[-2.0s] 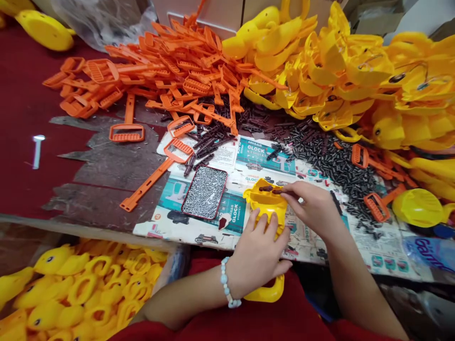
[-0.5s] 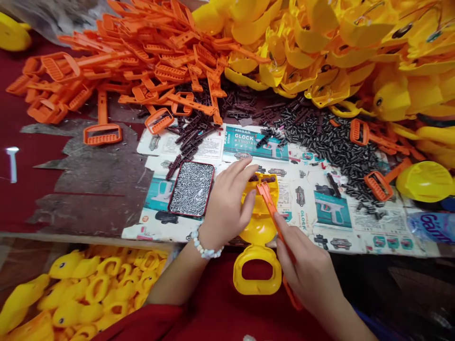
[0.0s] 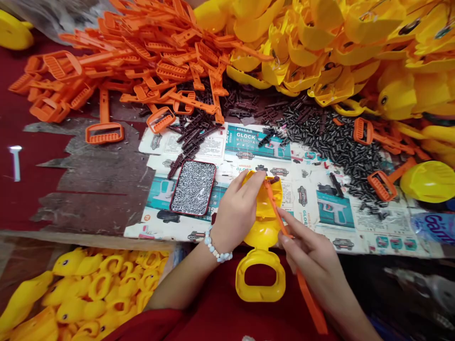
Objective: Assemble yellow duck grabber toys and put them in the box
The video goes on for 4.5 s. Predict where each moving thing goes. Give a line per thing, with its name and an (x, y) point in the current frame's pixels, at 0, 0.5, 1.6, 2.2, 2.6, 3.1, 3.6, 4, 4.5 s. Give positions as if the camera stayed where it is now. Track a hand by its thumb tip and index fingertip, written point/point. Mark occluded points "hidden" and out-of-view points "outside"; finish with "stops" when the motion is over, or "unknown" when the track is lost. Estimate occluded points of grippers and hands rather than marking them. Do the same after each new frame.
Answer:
yellow duck body half with loop handle: (262, 234) (265, 238) (280, 247) (277, 259) (276, 253) (279, 247) (279, 250) (277, 253) (275, 246)
orange trigger lever: (293, 251) (297, 250) (285, 247) (282, 262) (276, 265) (288, 256) (294, 262) (299, 288) (290, 269)
dark brown linkage piece: (272, 180) (263, 181) (272, 195) (280, 214) (263, 196) (269, 191) (268, 199) (270, 203) (270, 208)
left hand: (252, 193)/(265, 173) (252, 189)/(262, 176) (273, 197)/(271, 192) (282, 219)/(274, 211) (266, 200)/(262, 196) (266, 197)/(260, 193) (259, 212)/(263, 198) (260, 220)/(260, 209) (262, 220)/(266, 202)
right hand: (283, 234)/(275, 208) (286, 234)/(275, 209) (292, 254)/(290, 257) (288, 276)/(288, 283) (323, 166)/(319, 164) (279, 224)/(277, 225) (274, 217)/(270, 211) (268, 210)/(266, 210) (274, 209)/(279, 197)

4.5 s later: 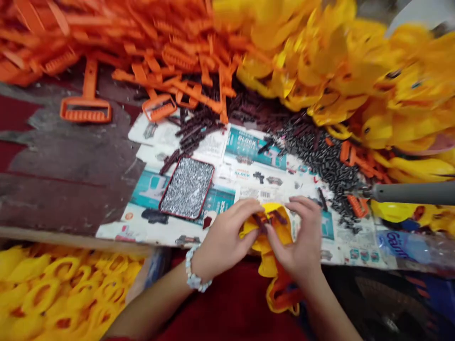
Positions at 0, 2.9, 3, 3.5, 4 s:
yellow duck body half with loop handle: (272, 256) (279, 227) (278, 231) (261, 240) (288, 208)
orange trigger lever: (283, 279) (257, 234) (261, 240) hidden hidden
yellow duck shell with head: hidden (350, 195) (338, 182) (332, 177) (339, 199)
left hand: (259, 228)/(266, 211) (234, 234)/(229, 224) (245, 239)/(242, 225) (269, 245)/(264, 232) (277, 241)/(274, 223)
right hand: (273, 218)/(278, 207) (277, 232)/(278, 218) (269, 232)/(271, 223) (283, 244)/(275, 205) (307, 227)/(333, 202)

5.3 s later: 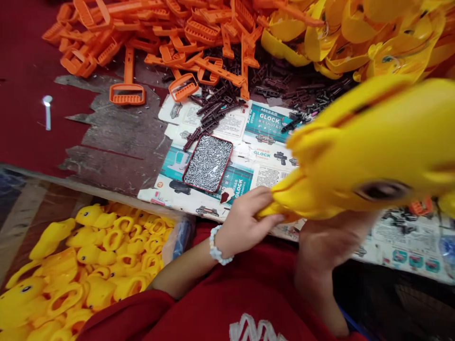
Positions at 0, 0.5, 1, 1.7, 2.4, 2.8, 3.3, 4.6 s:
yellow duck body half with loop handle: (286, 194) (271, 202) (314, 226) (335, 219) (338, 220) (332, 218) (331, 220) (344, 218)
orange trigger lever: hidden hidden (333, 234) (337, 219) (338, 220) (331, 219) (330, 220) hidden
yellow duck shell with head: (370, 156) (194, 266) (267, 226) (275, 212) (274, 214) (270, 219) (268, 221) (264, 219)
left hand: (287, 216)/(282, 208) (261, 218)/(261, 210) (226, 209)/(240, 171) (244, 220)/(247, 181) (250, 222)/(251, 185) (244, 239)/(254, 191) (247, 243)/(254, 190) (272, 245)/(256, 194)

